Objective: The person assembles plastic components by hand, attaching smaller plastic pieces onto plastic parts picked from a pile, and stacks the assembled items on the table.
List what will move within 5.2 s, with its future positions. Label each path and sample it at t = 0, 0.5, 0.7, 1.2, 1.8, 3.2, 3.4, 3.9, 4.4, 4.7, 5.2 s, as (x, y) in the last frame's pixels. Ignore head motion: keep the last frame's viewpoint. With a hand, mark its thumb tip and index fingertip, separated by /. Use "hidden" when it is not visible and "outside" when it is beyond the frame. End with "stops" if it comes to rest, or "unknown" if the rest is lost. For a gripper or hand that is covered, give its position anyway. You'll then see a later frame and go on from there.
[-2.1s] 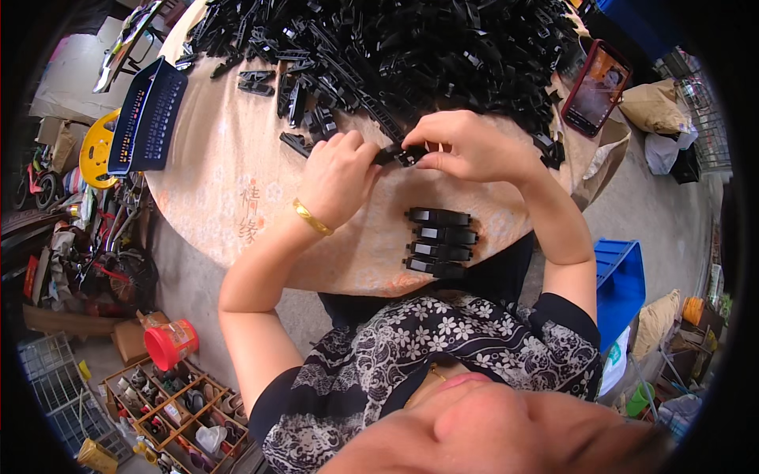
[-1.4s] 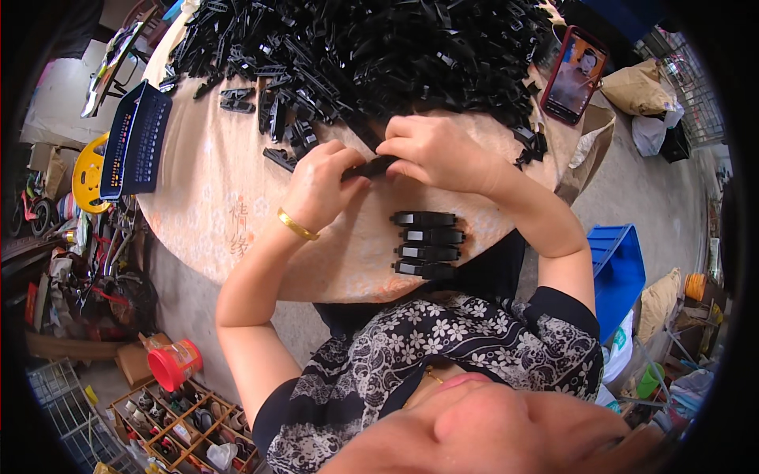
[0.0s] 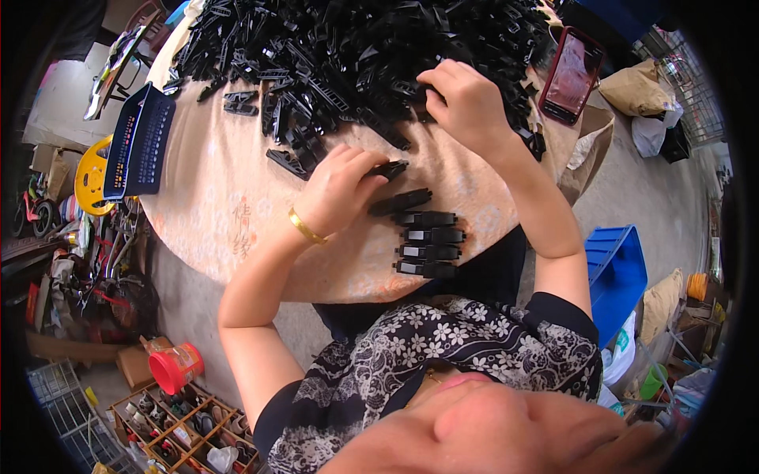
black plastic clip body: (385, 171) (373, 170) (373, 167) (373, 168) (369, 177) (398, 205) stops
black plastic clip body: hidden hidden hidden hidden hidden (389, 163) (369, 170) (381, 178) (387, 169) (381, 161) (387, 143)
small black plastic cap: hidden (414, 130) (408, 128) (388, 132) (403, 168) hidden hidden hidden hidden hidden hidden
small black plastic cap: hidden hidden hidden hidden hidden hidden hidden (407, 169) (423, 145) (405, 158) (408, 141)
left hand: (381, 179)/(384, 160) (370, 177)/(367, 157) (370, 178)/(371, 159) (368, 162)/(369, 145) (370, 183)/(360, 170) (380, 180)/(375, 161) (376, 183)/(375, 156) (368, 183)/(375, 160) (381, 176)/(373, 163) (383, 164)/(374, 146) (387, 149)/(376, 132)
right hand: (433, 90)/(425, 78) (433, 131)/(417, 113) (427, 131)/(411, 116) (401, 142)/(393, 126) (417, 172)/(409, 158) (444, 122)/(438, 103) (407, 141)/(399, 127) (412, 178)/(404, 166) (418, 161)/(423, 139) (411, 164)/(403, 141) (415, 146)/(406, 128)

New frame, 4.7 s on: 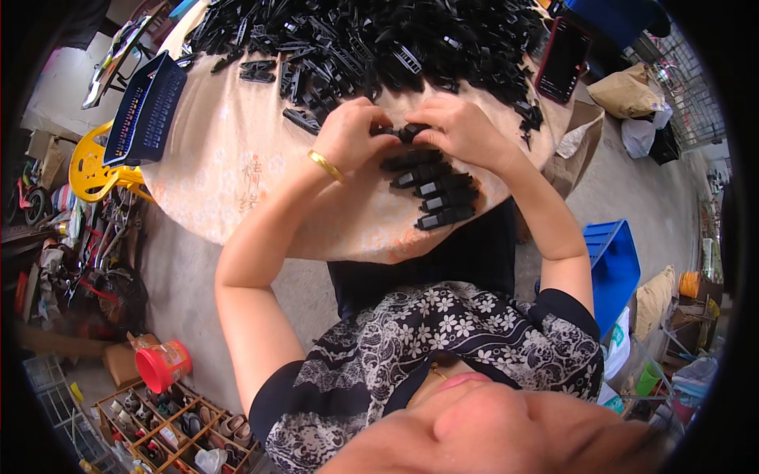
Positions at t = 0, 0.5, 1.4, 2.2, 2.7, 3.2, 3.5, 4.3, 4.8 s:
black plastic clip body: (391, 133) (396, 118) (397, 138) (410, 147) (421, 151) stops
black plastic clip body: hidden hidden (367, 86) (367, 86) (363, 84) (388, 126) (384, 115) (405, 137) (462, 179)
black plastic clip body: (301, 121) (301, 121) (301, 121) (301, 121) (301, 121) (301, 121) (301, 121) (301, 121) (317, 107)
small black plastic cap: (414, 132) (416, 117) (414, 131) (418, 146) hidden hidden hidden hidden hidden
small black plastic cap: hidden hidden hidden hidden hidden (450, 120) (457, 119) (419, 133) hidden
left hand: (391, 139)/(382, 122) (395, 126)/(384, 111) (385, 152)/(381, 139) (401, 157)/(396, 145) (370, 99)/(359, 61) (368, 118)/(390, 98) (365, 121)/(373, 110) (393, 149)/(390, 129) (309, 123)/(300, 91)
right hand: (419, 137)/(411, 116) (422, 122)/(415, 105) (422, 137)/(418, 123) (425, 147)/(422, 134) (447, 131)/(435, 116) (450, 122)/(447, 105) (454, 124)/(453, 110) (423, 141)/(418, 128) (438, 88)/(437, 72)

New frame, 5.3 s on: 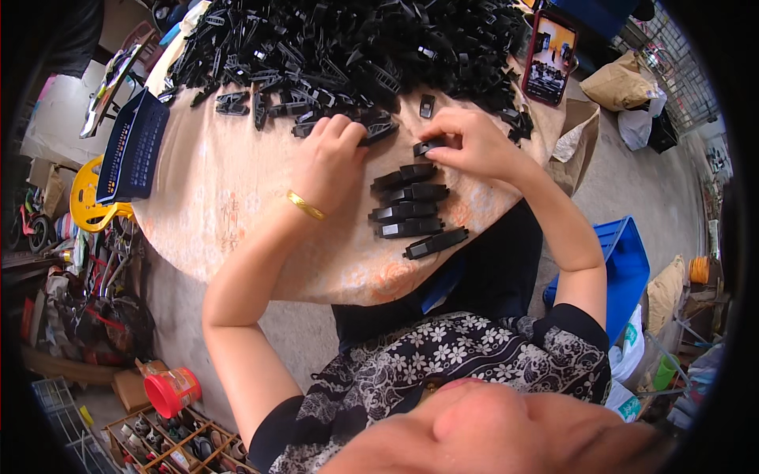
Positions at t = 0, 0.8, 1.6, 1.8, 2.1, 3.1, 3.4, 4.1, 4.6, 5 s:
black plastic clip body: (376, 134) (389, 157) (398, 176) (400, 181) (404, 189) stops
black plastic clip body: hidden (366, 123) (364, 127) (363, 128) (362, 130) (393, 151) (387, 152) (405, 168) stops
black plastic clip body: hidden (295, 138) (295, 138) (295, 138) (295, 138) (295, 138) (295, 138) (295, 138) (336, 134) (362, 141)
small black plastic cap: (429, 146) (415, 179) hidden hidden hidden hidden hidden hidden hidden hidden
small black plastic cap: (427, 107) (427, 107) (427, 111) (427, 112) (427, 113) (424, 125) (411, 147) hidden hidden hidden
small black plastic cap: hidden hidden hidden hidden hidden hidden hidden hidden (432, 96) (413, 119)
left hand: (359, 148)/(358, 132) (368, 164)/(392, 144) (385, 169)/(381, 155) (394, 173)/(391, 159) (376, 138)/(356, 111) (376, 161)/(369, 145) (375, 163)/(369, 148) (390, 181)/(384, 165) (335, 144)/(328, 132) (357, 136)/(352, 126)
right hand: (436, 155)/(424, 136) (429, 186)/(417, 171) (437, 163)/(427, 148) (427, 171)/(417, 156) (417, 130)/(422, 105) (427, 139)/(424, 118) (422, 154)/(419, 136) (420, 151)/(421, 135) (426, 107)/(423, 88) (406, 128)/(400, 108)

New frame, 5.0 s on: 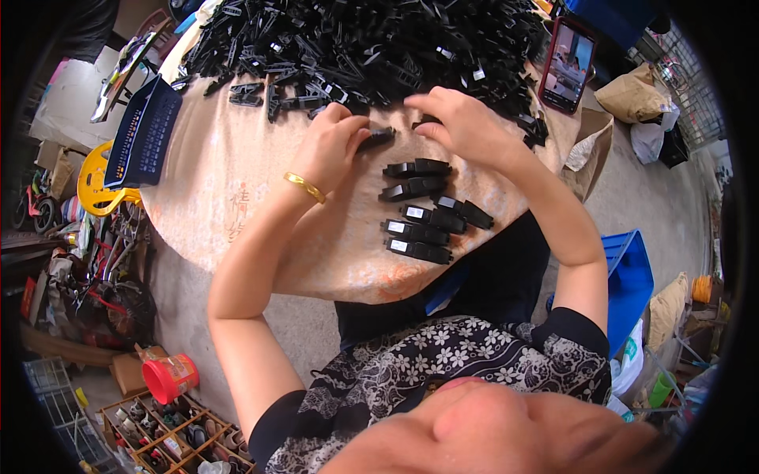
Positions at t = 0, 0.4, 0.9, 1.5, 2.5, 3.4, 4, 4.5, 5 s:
black plastic clip body: (374, 140) (381, 141) (379, 142) (387, 148) (400, 173) stops
black plastic clip body: hidden hidden hidden hidden (365, 132) (393, 145) (398, 152) (419, 179) (419, 179)
black plastic clip body: hidden hidden hidden hidden (303, 111) (303, 111) (303, 111) (319, 112) (385, 143)
small black plastic cap: (426, 121) (397, 138) (396, 135) (404, 145) hidden hidden hidden hidden hidden
small black plastic cap: hidden hidden hidden hidden (424, 115) (411, 138) (414, 150) hidden hidden
small black plastic cap: hidden hidden hidden hidden hidden hidden hidden (442, 96) (402, 117)
left hand: (370, 135)/(364, 124) (374, 150)/(374, 133) (375, 150)/(375, 134) (386, 157)/(381, 145) (374, 139)/(369, 123) (387, 154)/(385, 142) (397, 160)/(389, 152) (306, 118)/(311, 105) (372, 140)/(365, 137)
right hand: (419, 130)/(414, 109) (408, 145)/(396, 131) (403, 143)/(395, 127) (410, 151)/(405, 137) (426, 121)/(413, 100) (423, 146)/(413, 129) (422, 155)/(414, 139) (453, 103)/(445, 87) (404, 128)/(391, 108)

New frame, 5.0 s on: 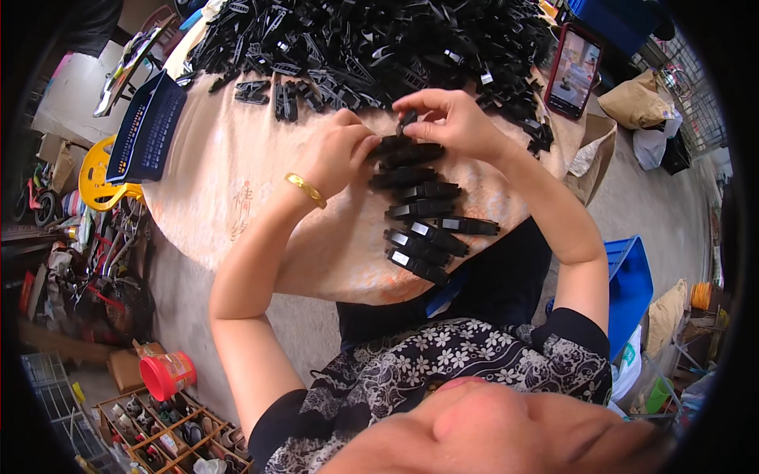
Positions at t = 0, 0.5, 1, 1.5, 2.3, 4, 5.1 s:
black plastic clip body: (389, 145) (367, 142) (382, 145) (394, 150) (400, 187) stops
black plastic clip body: hidden hidden hidden hidden (398, 148) (406, 167) (406, 167)
black plastic clip body: hidden hidden hidden hidden hidden (352, 118) (391, 142)
small black plastic cap: (407, 120) (419, 162) (405, 142) (408, 147) hidden hidden hidden
left hand: (376, 142)/(369, 138) (375, 143)/(374, 124) (382, 152)/(380, 137) (387, 161)/(378, 153) (377, 149)/(390, 131) (348, 123)/(349, 105) (380, 152)/(384, 133)
right hand: (409, 130)/(395, 110) (427, 172)/(409, 155) (410, 151)/(401, 132) (412, 156)/(405, 140) (431, 122)/(419, 96) (498, 94)/(497, 83) (433, 137)/(411, 116)

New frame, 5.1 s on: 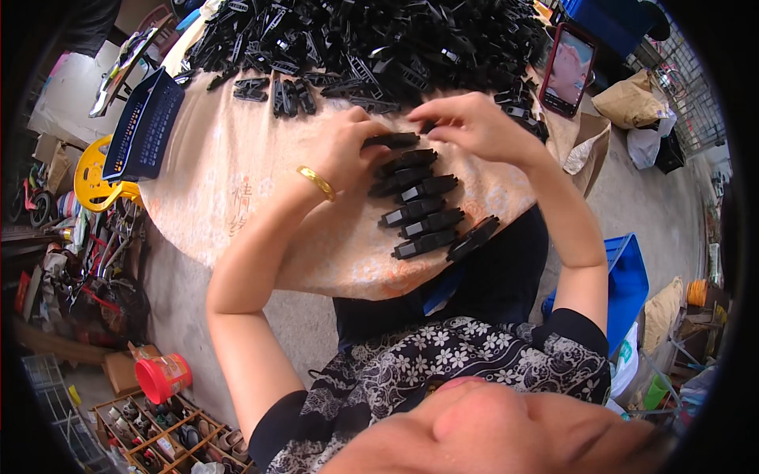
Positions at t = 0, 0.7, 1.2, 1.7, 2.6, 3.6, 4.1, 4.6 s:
black plastic clip body: (391, 140) (376, 146) (398, 139) (395, 142) (405, 154) stops
black plastic clip body: hidden hidden hidden hidden (384, 121) (376, 122) (386, 139) (393, 138)
small black plastic cap: hidden hidden hidden hidden (456, 123) (414, 135) stops
left hand: (379, 150)/(383, 132) (362, 143)/(379, 126) (390, 145)/(387, 135) (379, 148)/(374, 143) (382, 132)/(374, 117) (383, 127)/(365, 109) (378, 146)/(369, 135) (379, 148)/(374, 137)
right hand: (433, 136)/(411, 114) (421, 131)/(429, 102) (423, 126)/(424, 109) (428, 141)/(425, 129) (458, 128)/(454, 112) (423, 145)/(412, 129) (419, 140)/(410, 123) (419, 141)/(421, 130)

